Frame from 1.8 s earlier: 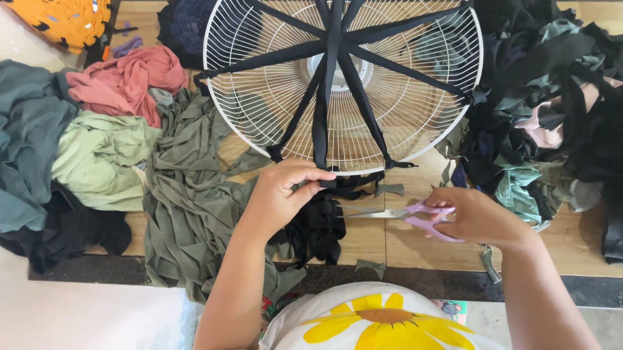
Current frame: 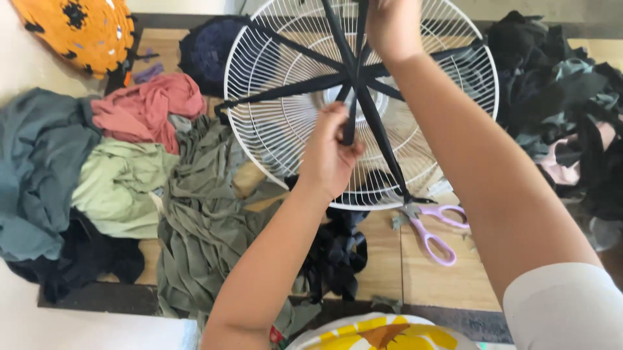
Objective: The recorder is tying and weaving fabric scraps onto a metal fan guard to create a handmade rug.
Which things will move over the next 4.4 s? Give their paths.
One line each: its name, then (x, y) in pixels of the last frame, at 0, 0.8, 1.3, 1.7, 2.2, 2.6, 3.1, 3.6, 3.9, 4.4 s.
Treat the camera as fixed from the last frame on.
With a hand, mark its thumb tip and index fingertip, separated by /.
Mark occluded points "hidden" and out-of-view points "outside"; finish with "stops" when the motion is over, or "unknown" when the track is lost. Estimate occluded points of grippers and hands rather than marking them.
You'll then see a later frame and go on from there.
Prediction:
black fabric strip: (353, 97) (353, 87) (353, 109) (352, 115) (353, 116) (354, 119) (362, 117) (359, 115) (350, 112) (354, 115)
left hand: (343, 117)/(342, 114) (351, 86)/(357, 99) (345, 175)/(353, 193) (346, 216)/(349, 234) (345, 214)/(343, 217) (353, 214)/(356, 214) (341, 220)/(336, 206) (352, 173)/(346, 143) (357, 175)/(349, 144) (354, 182)/(352, 162)

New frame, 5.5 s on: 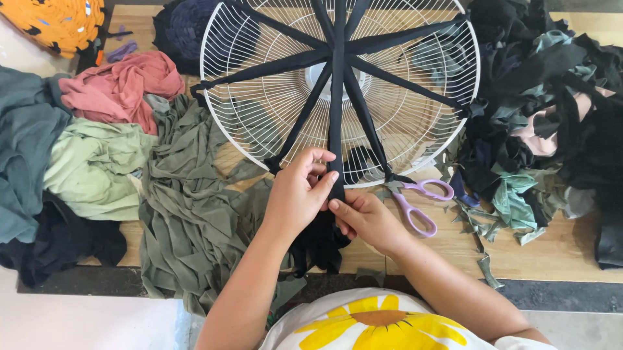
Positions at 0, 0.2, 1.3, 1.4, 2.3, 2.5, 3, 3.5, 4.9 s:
left hand: (336, 175)/(331, 159) (328, 179)/(328, 161) (341, 199)/(350, 180) (343, 199)/(352, 180) (346, 188)/(342, 162) (345, 184)/(339, 166) (338, 179)/(337, 163) (345, 183)/(335, 166) (334, 196)/(352, 168)
right hand: (334, 202)/(326, 212) (333, 203)/(324, 211) (345, 197)/(346, 208) (347, 195)/(346, 207) (336, 220)/(341, 222) (339, 212)/(343, 214) (341, 211)/(342, 211) (349, 195)/(343, 206) (347, 201)/(345, 205)

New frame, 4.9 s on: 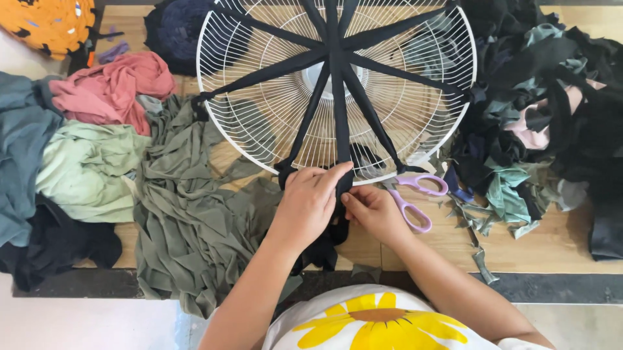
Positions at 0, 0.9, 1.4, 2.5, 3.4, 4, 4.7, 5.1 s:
left hand: (333, 195)/(350, 167) (338, 194)/(344, 183) (330, 187)/(332, 181) (332, 180)/(315, 157) (327, 176)/(319, 152) (328, 173)/(327, 161) (329, 173)/(326, 155) (334, 169)/(316, 154)
right hand: (345, 200)/(343, 204) (344, 198)/(340, 201) (361, 170)/(357, 163) (341, 171)/(342, 165) (349, 160)/(331, 152) (315, 148)/(309, 141) (341, 179)/(345, 170) (346, 174)/(346, 164)

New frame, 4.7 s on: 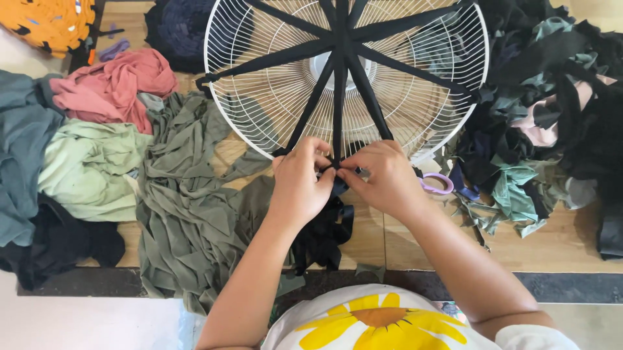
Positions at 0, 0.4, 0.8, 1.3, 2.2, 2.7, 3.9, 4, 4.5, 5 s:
black fabric strip: (340, 81) (340, 80) (339, 81) (339, 81) (342, 81) (346, 80) (362, 78) stops
left hand: (331, 169)/(328, 152) (336, 166)/(318, 151) (340, 165)/(321, 152) (340, 164)/(319, 152) (343, 164)/(323, 153) (348, 148)/(343, 123) (307, 155)/(305, 149) (302, 158)/(299, 155) (308, 169)/(300, 142) (316, 176)/(314, 173)
right hand: (343, 175)/(347, 167) (348, 171)/(349, 161) (354, 167)/(359, 164) (358, 163)/(361, 156) (354, 162)/(362, 145) (356, 180)/(354, 169) (396, 160)/(393, 154) (400, 159)/(399, 153) (387, 168)/(386, 161) (392, 163)/(386, 157)

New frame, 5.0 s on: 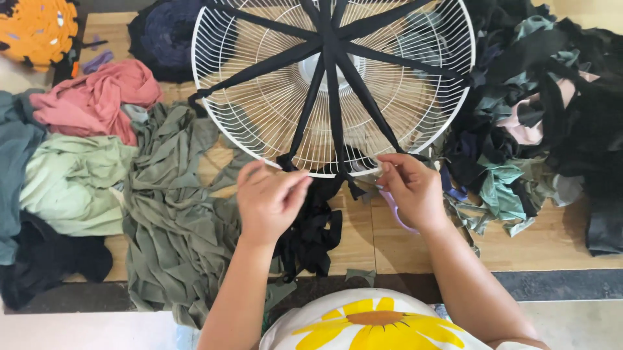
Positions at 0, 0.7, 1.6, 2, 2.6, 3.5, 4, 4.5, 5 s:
white wire fan guard: (333, 54) (323, 50) (320, 55) stops
black fabric strip: hidden hidden (338, 185) (350, 189) (400, 170) (358, 197) (365, 201) (366, 196) (369, 196)
left hand: (310, 180)/(309, 176) (346, 190)/(346, 157) (320, 189)/(323, 179) (341, 202)/(342, 180) (354, 216)/(359, 212) (358, 202)/(353, 163) (364, 207)/(356, 177) (359, 197)/(345, 184) (356, 198)/(347, 175)
right hand: (387, 165)/(381, 159) (410, 149)/(446, 116) (360, 185)/(358, 173) (362, 191)/(360, 180) (439, 144)/(440, 143) (361, 218)/(361, 179) (375, 199)/(375, 187) (381, 178)/(371, 170) (382, 181)/(375, 187)

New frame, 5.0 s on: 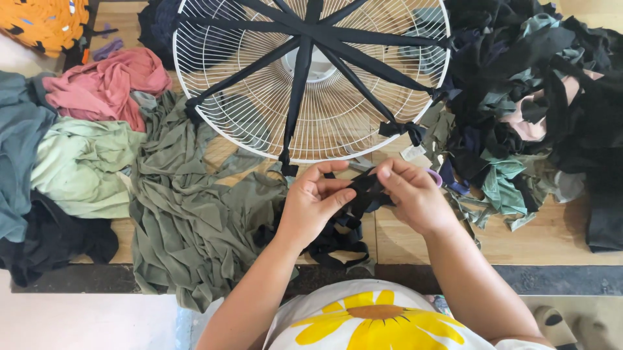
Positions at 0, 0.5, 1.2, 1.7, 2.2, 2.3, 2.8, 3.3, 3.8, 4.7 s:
black fabric strip: (364, 190) (369, 185) (341, 151) (350, 171) (331, 193) (352, 190) (376, 181) (380, 191) (357, 190) (343, 194)
left hand: (352, 192)/(343, 169) (341, 194)/(329, 175) (173, 136)/(167, 135) (299, 177)/(305, 174) (314, 180)/(305, 145) (341, 191)/(334, 157) (341, 225)/(362, 216) (267, 227)/(280, 210) (354, 194)/(360, 184) (326, 171)/(334, 175)
right hand: (378, 176)/(371, 181) (381, 186)/(357, 195) (426, 159)/(415, 147) (423, 170)/(405, 160) (381, 226)/(372, 216) (374, 198)/(372, 191) (417, 137)/(413, 138) (450, 126)/(447, 128) (367, 183)/(363, 176) (400, 127)/(392, 120)

